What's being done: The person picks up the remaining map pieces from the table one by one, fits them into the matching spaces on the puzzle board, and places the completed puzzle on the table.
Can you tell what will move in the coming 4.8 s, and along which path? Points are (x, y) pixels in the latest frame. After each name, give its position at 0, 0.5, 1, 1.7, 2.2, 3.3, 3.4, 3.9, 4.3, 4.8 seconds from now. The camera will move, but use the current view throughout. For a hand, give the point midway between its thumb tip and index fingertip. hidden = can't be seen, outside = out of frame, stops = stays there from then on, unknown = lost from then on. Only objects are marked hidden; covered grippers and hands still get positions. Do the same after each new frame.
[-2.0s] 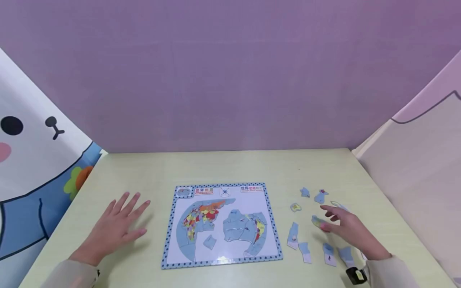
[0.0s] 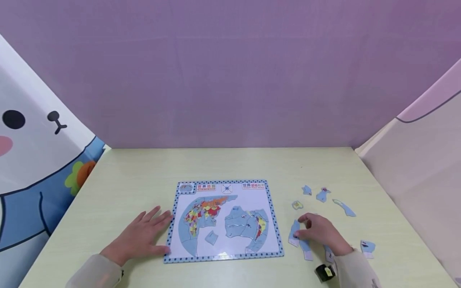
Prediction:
long blue ocean puzzle piece with white end: (294, 234) (294, 233) (294, 233) (292, 231) (291, 229) (278, 229) (277, 229) (270, 231) (264, 232) (258, 232)
right hand: (296, 229) (296, 231) (295, 229) (293, 226) (291, 222) (280, 222) (279, 222) (271, 223) (265, 224) (260, 225)

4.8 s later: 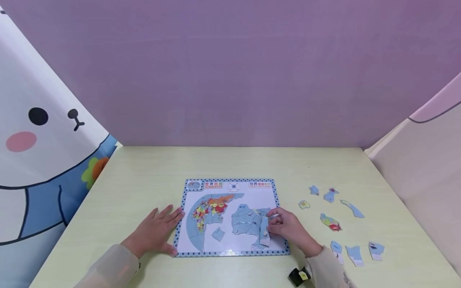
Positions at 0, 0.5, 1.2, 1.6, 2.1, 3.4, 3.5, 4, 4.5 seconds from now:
long blue ocean puzzle piece with white end: (264, 230) (253, 231) (236, 233) (227, 234) (218, 234) (209, 235) stops
right hand: (266, 223) (254, 223) (236, 225) (227, 225) (218, 226) (209, 229) stops

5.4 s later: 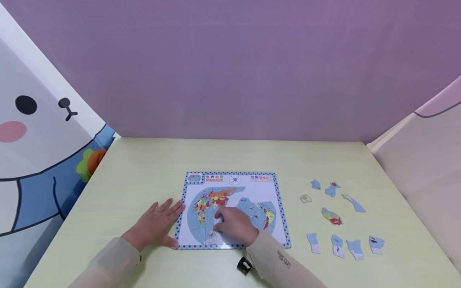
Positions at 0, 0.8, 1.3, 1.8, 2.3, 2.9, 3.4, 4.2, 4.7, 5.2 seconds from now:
right hand: (212, 226) (214, 231) (210, 226) (208, 227) (208, 228) (222, 222) (240, 219) (262, 219) (293, 215) (313, 213)

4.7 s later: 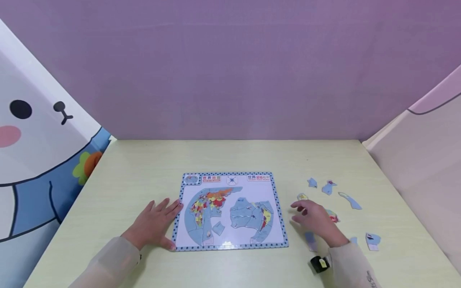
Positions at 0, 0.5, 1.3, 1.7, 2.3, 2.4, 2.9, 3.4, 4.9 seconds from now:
green and red North America puzzle piece: (331, 216) (331, 216) (331, 216) (329, 214) (328, 213) (327, 213) (327, 214) (325, 213) (284, 200)
right hand: (291, 214) (310, 211) (327, 213) (329, 215) (328, 217) (329, 217) (330, 216) (329, 212) (288, 200)

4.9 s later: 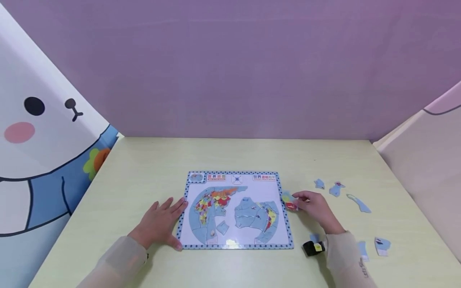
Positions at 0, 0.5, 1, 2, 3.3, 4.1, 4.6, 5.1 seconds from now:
green and red North America puzzle piece: (290, 201) (281, 199) (272, 197) (257, 194) (254, 196) stops
right hand: (293, 201) (285, 198) (276, 194) (260, 191) (255, 195) (254, 194) (254, 193) (242, 191)

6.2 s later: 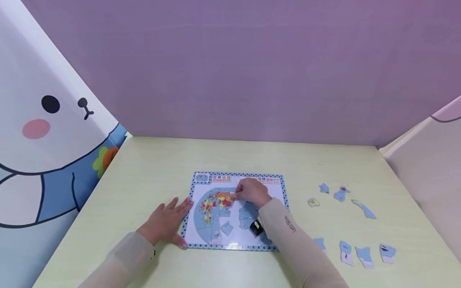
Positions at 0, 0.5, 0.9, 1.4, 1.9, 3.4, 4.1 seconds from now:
right hand: (234, 197) (235, 197) (235, 195) (235, 196) (248, 196) (293, 213) (310, 226)

